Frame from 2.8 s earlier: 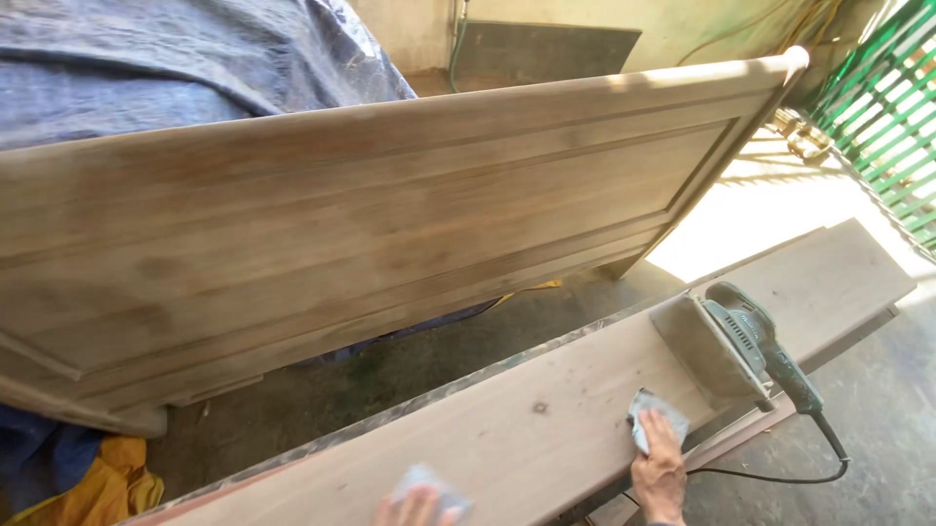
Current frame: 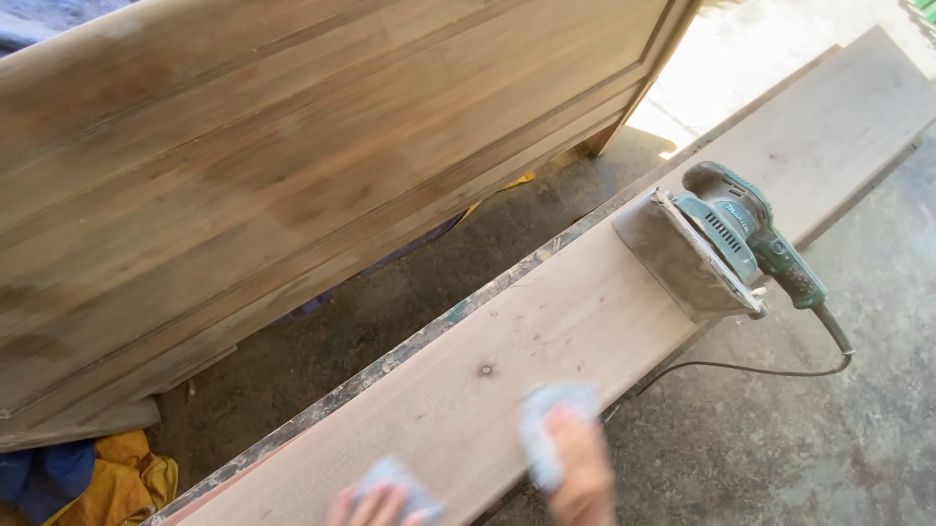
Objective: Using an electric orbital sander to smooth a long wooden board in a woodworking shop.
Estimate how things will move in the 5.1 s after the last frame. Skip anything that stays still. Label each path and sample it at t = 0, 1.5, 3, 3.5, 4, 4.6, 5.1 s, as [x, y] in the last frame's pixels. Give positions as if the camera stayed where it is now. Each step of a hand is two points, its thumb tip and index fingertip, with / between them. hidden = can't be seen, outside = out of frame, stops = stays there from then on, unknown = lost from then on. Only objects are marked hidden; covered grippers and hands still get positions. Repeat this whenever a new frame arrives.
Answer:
teal electric orbital sander: [709, 244] [709, 244] [709, 244] [701, 242] [629, 289] [611, 330] [596, 369]
folded blue-gray sandpaper: [392, 491] [360, 472] hidden hidden outside outside outside
folded blue-gray sandpaper: [557, 425] [514, 388] hidden hidden hidden hidden hidden
left hand: outside/[442, 498] [378, 519]/[369, 472] unknown
right hand: [560, 437]/[544, 426] [497, 430]/[491, 382] [590, 473]/[586, 442] [740, 262]/[747, 272] [708, 312]/[694, 274] [688, 343]/[672, 308] [674, 369]/[641, 323]

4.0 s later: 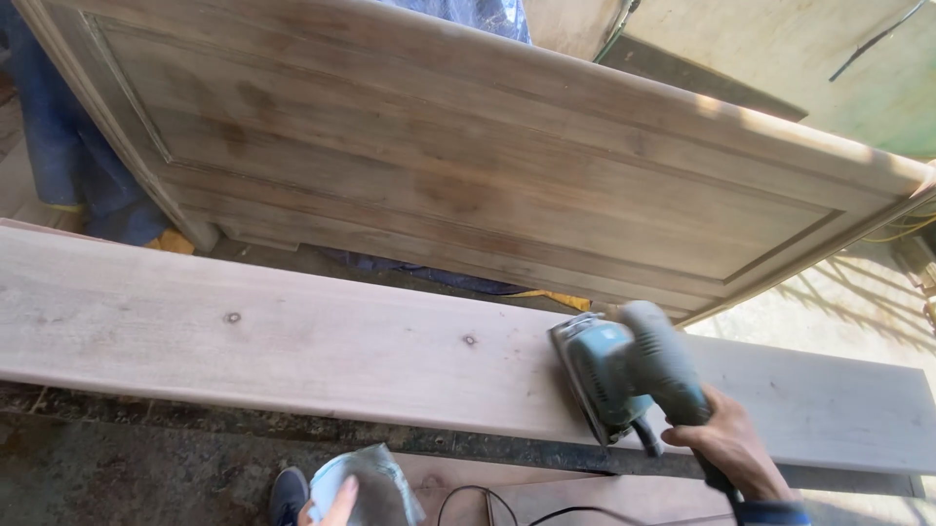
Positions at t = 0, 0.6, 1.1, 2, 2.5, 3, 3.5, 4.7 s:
teal electric orbital sander: [622, 373] [587, 378] [555, 388] [561, 401] [647, 388] [530, 315] [503, 303] [365, 272]
folded blue-gray sandpaper: [366, 489] [329, 419] [313, 418] [563, 379] [654, 354] [530, 299] [497, 295] [379, 259]
left hand: [348, 487]/[358, 474] [307, 408]/[317, 405] [294, 403]/[306, 397] [552, 375]/[568, 362] [634, 362]/[645, 343] [512, 306]/[524, 296] [483, 305]/[491, 285] [368, 274]/[369, 251]
right hand: [663, 430]/[671, 406] [635, 433]/[640, 409] [614, 440]/[612, 401] [602, 458]/[588, 413] [676, 443]/[677, 417] [571, 376]/[561, 333] [549, 367]/[533, 333] [443, 326]/[436, 298]

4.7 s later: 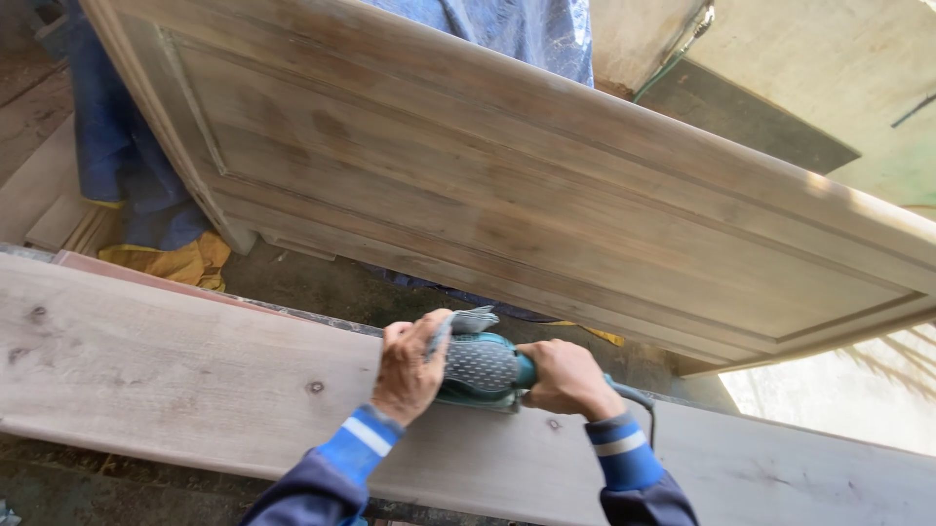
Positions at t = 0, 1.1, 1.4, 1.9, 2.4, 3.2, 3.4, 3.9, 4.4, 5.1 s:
teal electric orbital sander: [477, 368] [578, 401] [704, 439] [699, 424] [490, 376] [302, 360] [342, 364] [422, 374] [516, 389] [670, 425]
folded blue-gray sandpaper: [462, 323] [565, 353] [700, 393] [690, 379] [473, 329] [292, 298] [331, 302] [416, 313] [505, 328] [672, 380]
left hand: [449, 338]/[453, 315] [544, 363]/[548, 344] [678, 406]/[680, 386] [677, 393]/[676, 373] [459, 343]/[459, 322] [269, 296]/[272, 289] [312, 298]/[314, 291] [400, 312]/[399, 307] [492, 333]/[491, 324] [652, 384]/[651, 379]
right hand: [527, 401]/[516, 365] [624, 438]/[601, 392] [736, 480]/[732, 454] [729, 466]/[721, 438] [536, 410]/[527, 374] [365, 380]/[357, 370] [401, 385]/[389, 368] [470, 412]/[464, 385] [560, 428]/[550, 398] [717, 437]/[710, 412]

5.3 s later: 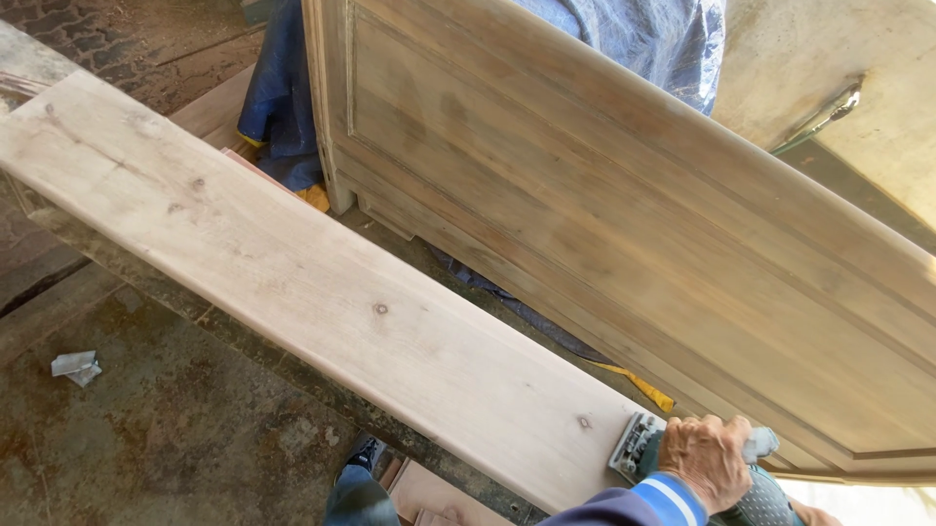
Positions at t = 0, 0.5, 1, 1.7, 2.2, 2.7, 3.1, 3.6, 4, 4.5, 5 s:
teal electric orbital sander: [743, 497] [721, 474] [661, 460] [574, 438] [497, 392] [447, 359] [424, 345] [433, 358] [456, 407] [429, 383] [378, 354]
folded blue-gray sandpaper: [759, 443] [727, 417] [661, 401] [579, 371] [493, 328] [446, 299] [424, 288] [432, 305] [453, 352] [423, 325] [375, 299]
left hand: [736, 444]/[733, 438] [711, 418]/[707, 410] [642, 407]/[641, 397] [556, 375]/[559, 362] [480, 339]/[477, 321] [432, 307]/[432, 292] [409, 293]/[411, 277] [412, 310]/[419, 297] [434, 357]/[441, 337] [404, 330]/[410, 313] [360, 305]/[366, 286]
right hand: outside/[794, 501] [751, 516]/[751, 487] [689, 507]/[694, 485] [604, 484]/[611, 453] [527, 444]/[529, 407] [480, 409]/[480, 376] [457, 391]/[458, 358] [465, 403]/[466, 369] [484, 454]/[489, 418] [461, 430]/[469, 402] [411, 398]/[419, 365]

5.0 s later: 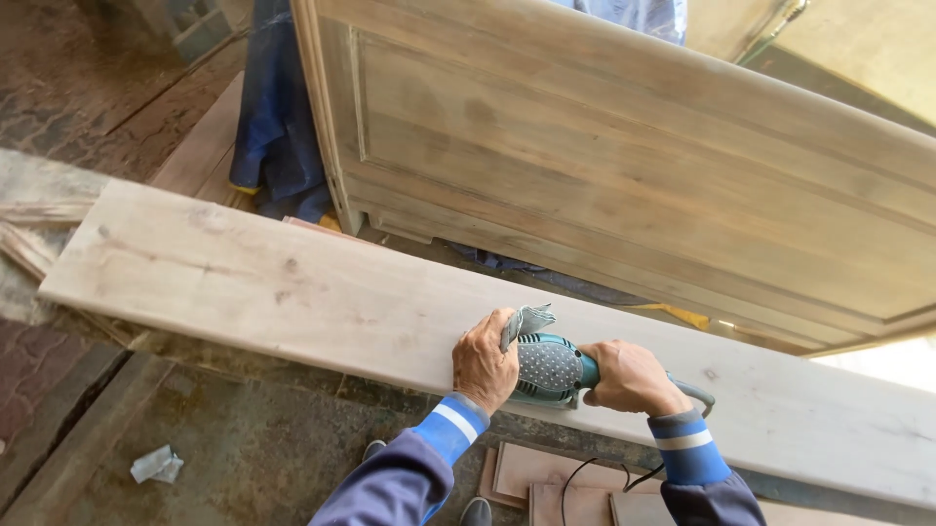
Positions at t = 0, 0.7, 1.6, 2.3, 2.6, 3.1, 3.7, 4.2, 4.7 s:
teal electric orbital sander: [546, 370] [611, 389] [705, 423] [590, 346] [536, 328] [463, 324] [520, 344] [603, 375] [548, 361]
folded blue-gray sandpaper: [526, 321] [593, 346] [694, 378] [582, 294] [522, 278] [447, 268] [502, 288] [587, 323] [529, 307]
left hand: [513, 332]/[515, 313] [575, 354]/[579, 339] [678, 396]/[683, 366] [565, 303]/[568, 294] [510, 285]/[509, 281] [437, 279]/[433, 265] [481, 298]/[483, 294] [570, 332]/[567, 322] [511, 320]/[515, 308]
right hand: [589, 398]/[579, 366] [657, 417]/[636, 388] [749, 458]/[716, 408] [630, 375]/[617, 345] [577, 358]/[565, 329] [513, 345]/[499, 322] [563, 372]/[549, 346] [637, 409]/[624, 378] [583, 394]/[573, 364]

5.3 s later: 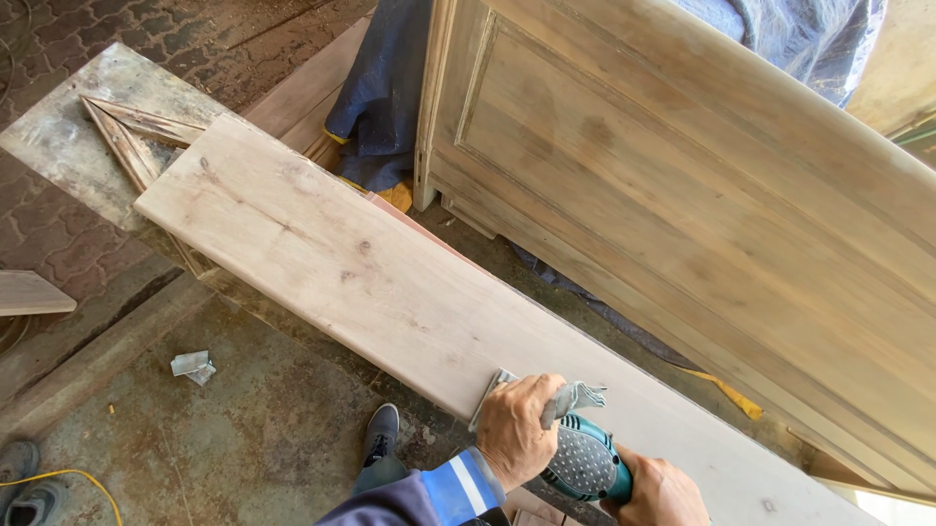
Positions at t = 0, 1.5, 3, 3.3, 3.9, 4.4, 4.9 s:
teal electric orbital sander: [576, 460] [679, 518] [684, 426] [643, 386] [517, 318] [435, 290] [476, 316]
folded blue-gray sandpaper: [572, 399] [687, 467] [700, 373] [651, 332] [519, 257] [434, 228] [475, 255]
left hand: [548, 394]/[555, 388] [663, 468]/[673, 456] [682, 373]/[683, 365] [632, 334]/[637, 317] [505, 258]/[503, 247] [421, 226]/[418, 217] [458, 256]/[457, 241]
right hand: [605, 503]/[598, 455] outside/[705, 523] [708, 475]/[715, 446] [670, 433]/[673, 401] [549, 361]/[555, 332] [467, 332]/[471, 300] [506, 358]/[512, 329]

